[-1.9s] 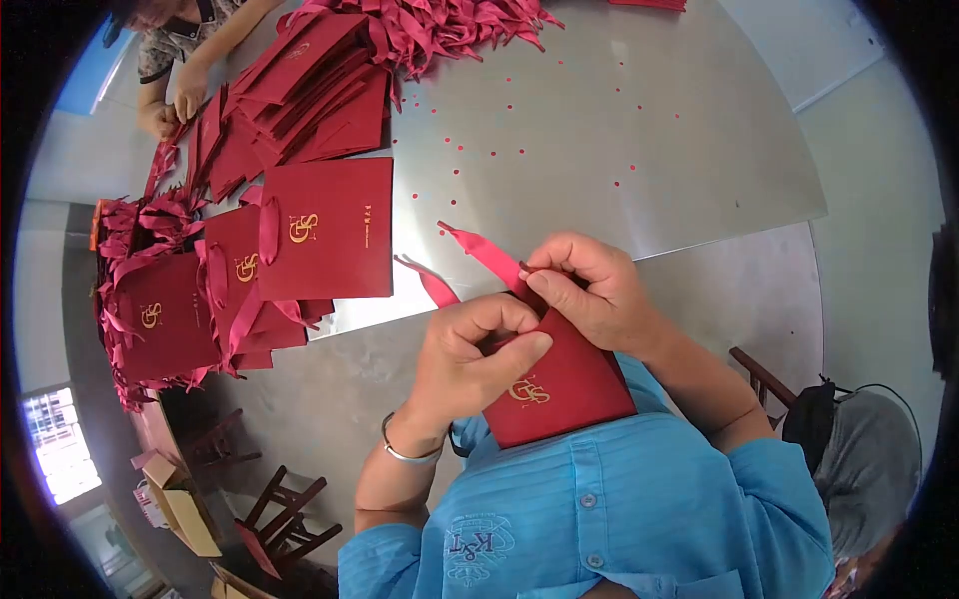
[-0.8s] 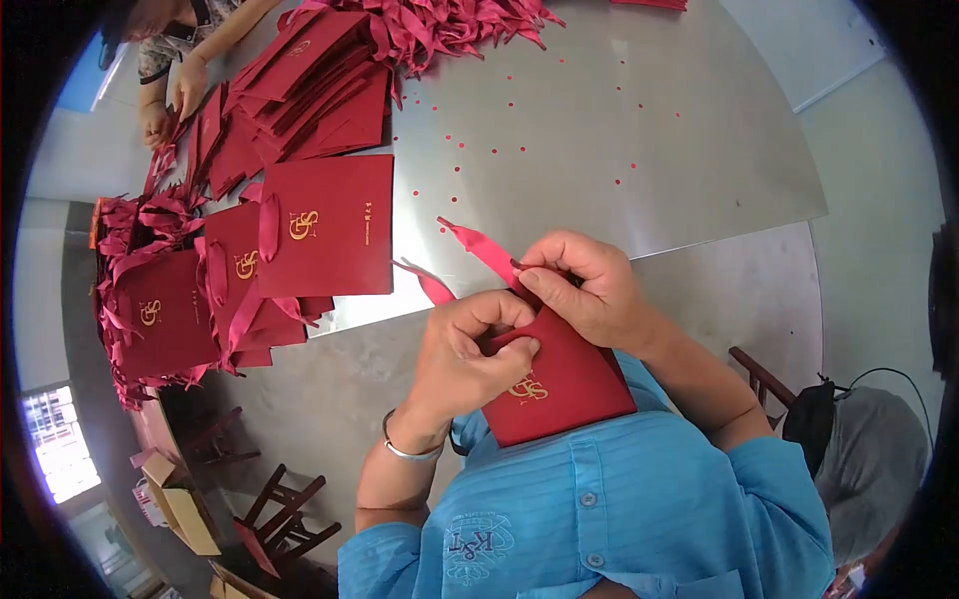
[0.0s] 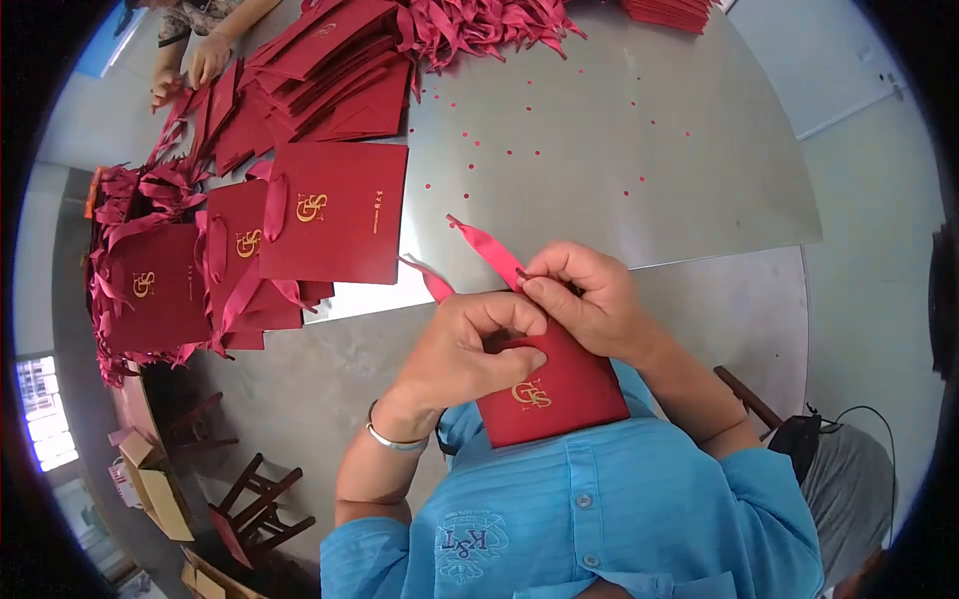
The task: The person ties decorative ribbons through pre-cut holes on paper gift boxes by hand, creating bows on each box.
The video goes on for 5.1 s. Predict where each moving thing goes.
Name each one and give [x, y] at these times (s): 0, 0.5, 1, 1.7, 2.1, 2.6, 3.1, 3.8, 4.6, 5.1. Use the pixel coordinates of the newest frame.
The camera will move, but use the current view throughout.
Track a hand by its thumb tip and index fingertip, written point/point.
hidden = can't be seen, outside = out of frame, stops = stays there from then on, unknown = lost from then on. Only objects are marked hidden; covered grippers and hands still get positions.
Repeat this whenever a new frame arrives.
red paper gift bag with gold logo: [551, 380] [555, 377] [563, 378] [559, 383] [551, 377] [541, 378] [540, 380] [545, 394] [555, 402] [585, 408]
pink satin ribbon: [524, 277] [529, 275] [533, 270] [535, 273] [568, 266] [595, 345] [597, 350] hidden hidden [613, 364]
pink satin ribbon: [491, 253] [494, 253] [504, 252] [501, 254] [500, 261] [493, 262] [494, 263] [504, 257] [516, 262] [531, 262]
left hand: [537, 356]/[539, 337] [541, 356]/[541, 341] [537, 350]/[538, 340] [540, 350]/[528, 343] [545, 355]/[535, 345] [530, 346]/[538, 342] [530, 346]/[545, 340] [533, 334]/[549, 324] [539, 329]/[557, 317] [572, 351]/[579, 334]
right hand: [530, 285]/[528, 278] [534, 283]/[535, 277] [536, 281]/[542, 272] [537, 282]/[541, 273] [575, 273]/[567, 262] [581, 337]/[585, 336] [591, 329]/[591, 334] [581, 364]/[591, 368] [573, 351]/[579, 330] [585, 307]/[555, 313]

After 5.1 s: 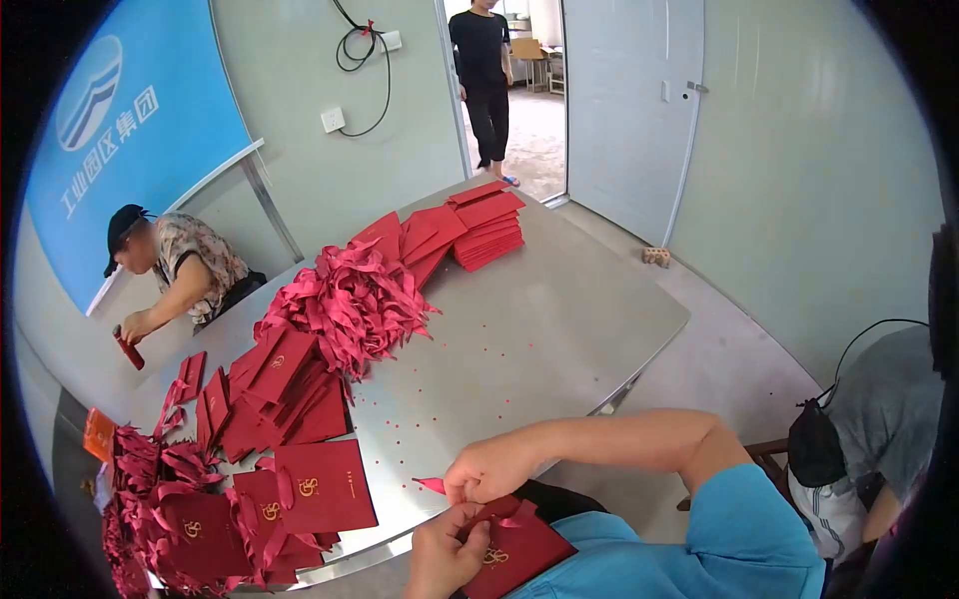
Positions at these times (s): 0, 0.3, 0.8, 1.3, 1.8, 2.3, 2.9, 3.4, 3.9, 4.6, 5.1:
red paper gift bag with gold logo: [509, 551] [508, 550] [514, 547] [516, 551] [499, 546] [489, 542] [474, 522] [458, 500] stops
pink satin ribbon: [512, 520] [516, 524] [528, 530] [531, 530] [513, 513] [490, 514] [484, 507] [470, 455] stops
pink satin ribbon: [435, 485] [434, 485] [436, 492] [441, 494] [444, 496] [431, 494] [437, 478] [425, 423] stops
left hand: [481, 523]/[482, 512] [485, 523]/[485, 512] [491, 531]/[491, 520] [500, 533]/[501, 526] [485, 527]/[488, 519] [478, 528]/[481, 520] [470, 515]/[475, 503] [446, 461]/[450, 452] stops
right hand: [474, 497]/[461, 507] [488, 511]/[461, 518] [499, 517]/[473, 526] [508, 519]/[480, 525] [457, 472]/[446, 467] [478, 478]/[483, 484] [448, 482]/[422, 465] [434, 395]/[426, 376] [423, 408]/[437, 401] [419, 417]/[438, 417] [412, 408]/[426, 405]

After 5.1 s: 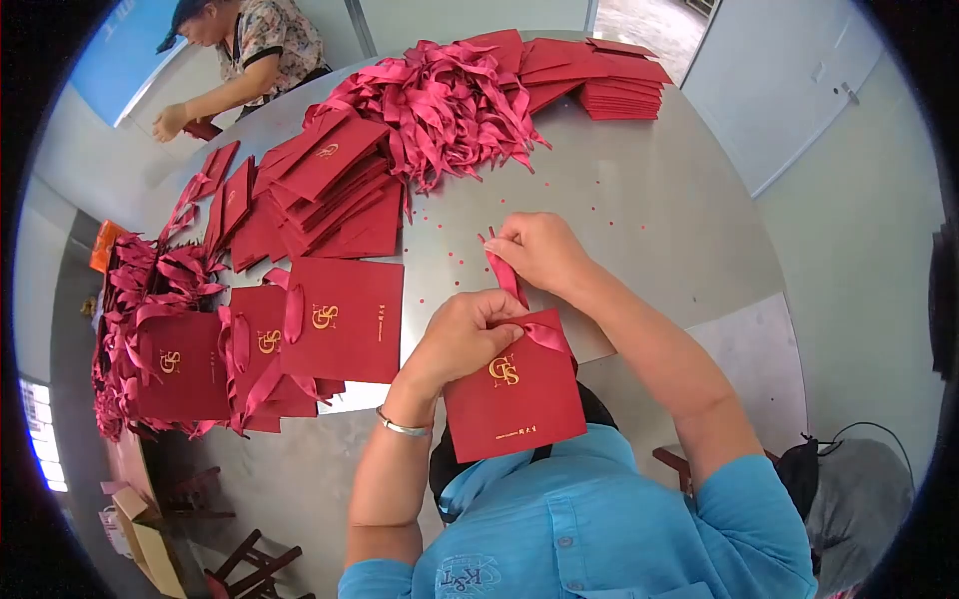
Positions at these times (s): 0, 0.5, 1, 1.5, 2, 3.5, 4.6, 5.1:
pink satin ribbon: [542, 335] [544, 335] [544, 335] [545, 336] [539, 335] [548, 297] [532, 321] [534, 323]
pink satin ribbon: [502, 274] [500, 270] [500, 274] [503, 276] [504, 277] [496, 272] [483, 264] [490, 275]
left hand: [517, 332]/[526, 325] [515, 331]/[524, 322] [514, 334]/[523, 325] [515, 332]/[523, 326] [517, 326]/[520, 323] [518, 322]/[515, 321] [492, 323]/[503, 300] [478, 334]/[488, 308]
right hand: [491, 247]/[507, 249] [505, 228]/[513, 241] [491, 247]/[506, 246] [490, 246]/[508, 241] [555, 343]/[557, 312] [588, 305]/[554, 270] [527, 320]/[524, 308] [523, 322]/[524, 312]

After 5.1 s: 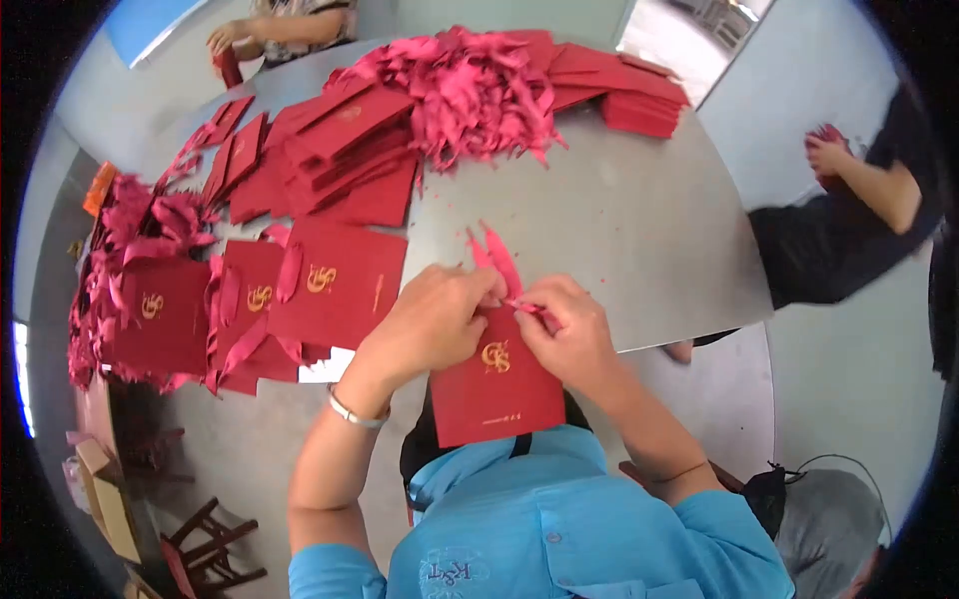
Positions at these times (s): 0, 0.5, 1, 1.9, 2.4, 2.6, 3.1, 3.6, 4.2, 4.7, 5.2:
red paper gift bag with gold logo: [496, 374] [523, 388] [520, 390] [492, 431] [486, 443] [487, 444] stops
pink satin ribbon: [536, 311] [528, 322] [528, 328] [532, 378] [522, 383] [517, 388] [501, 402] [502, 397] [504, 403] stops
pink satin ribbon: [501, 258] [517, 273] [512, 278] [488, 333] [483, 342] [484, 343] [478, 346] [489, 344] [494, 347] [499, 344] [503, 345]
left hand: [480, 315]/[494, 290] [486, 338]/[503, 299] [490, 348]/[500, 313] [438, 402]/[463, 378] [445, 418]/[460, 388] [442, 427]/[459, 395] [451, 437]/[458, 401] [457, 437]/[460, 397] [459, 450]/[466, 409] [461, 450]/[468, 407] [462, 435]/[464, 400]
right hand: [525, 310]/[527, 300] [536, 328]/[535, 319] [530, 333]/[530, 324] [526, 390]/[531, 385] [518, 392]/[524, 389] [513, 396]/[518, 391] [495, 410]/[497, 403] [495, 408]/[498, 399] [490, 416]/[493, 408] [491, 416]/[494, 408] [497, 418]/[503, 412]

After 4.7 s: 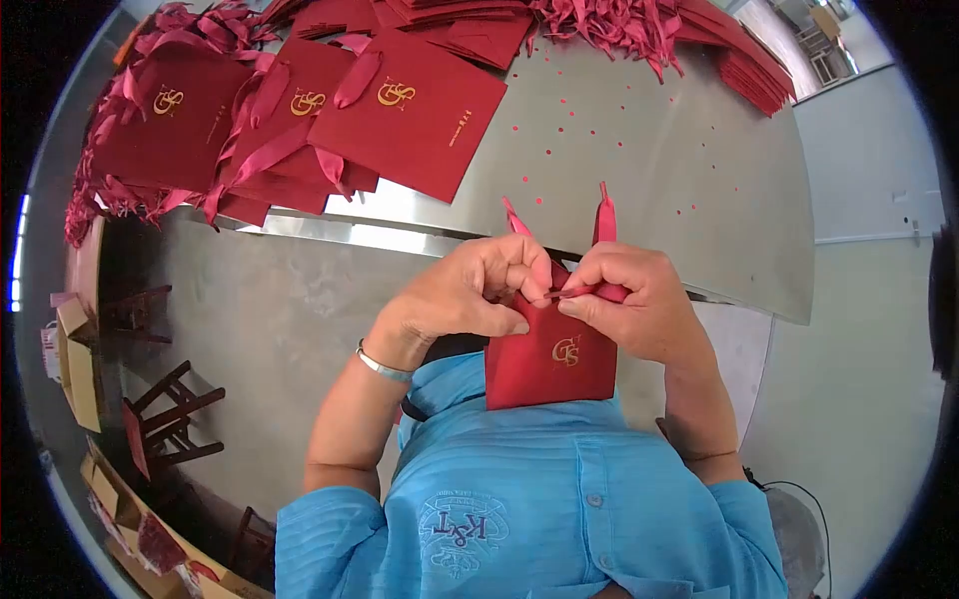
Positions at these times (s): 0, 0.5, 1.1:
left hand: [518, 338]/[543, 285] [524, 319]/[540, 276] [522, 318]/[534, 272]

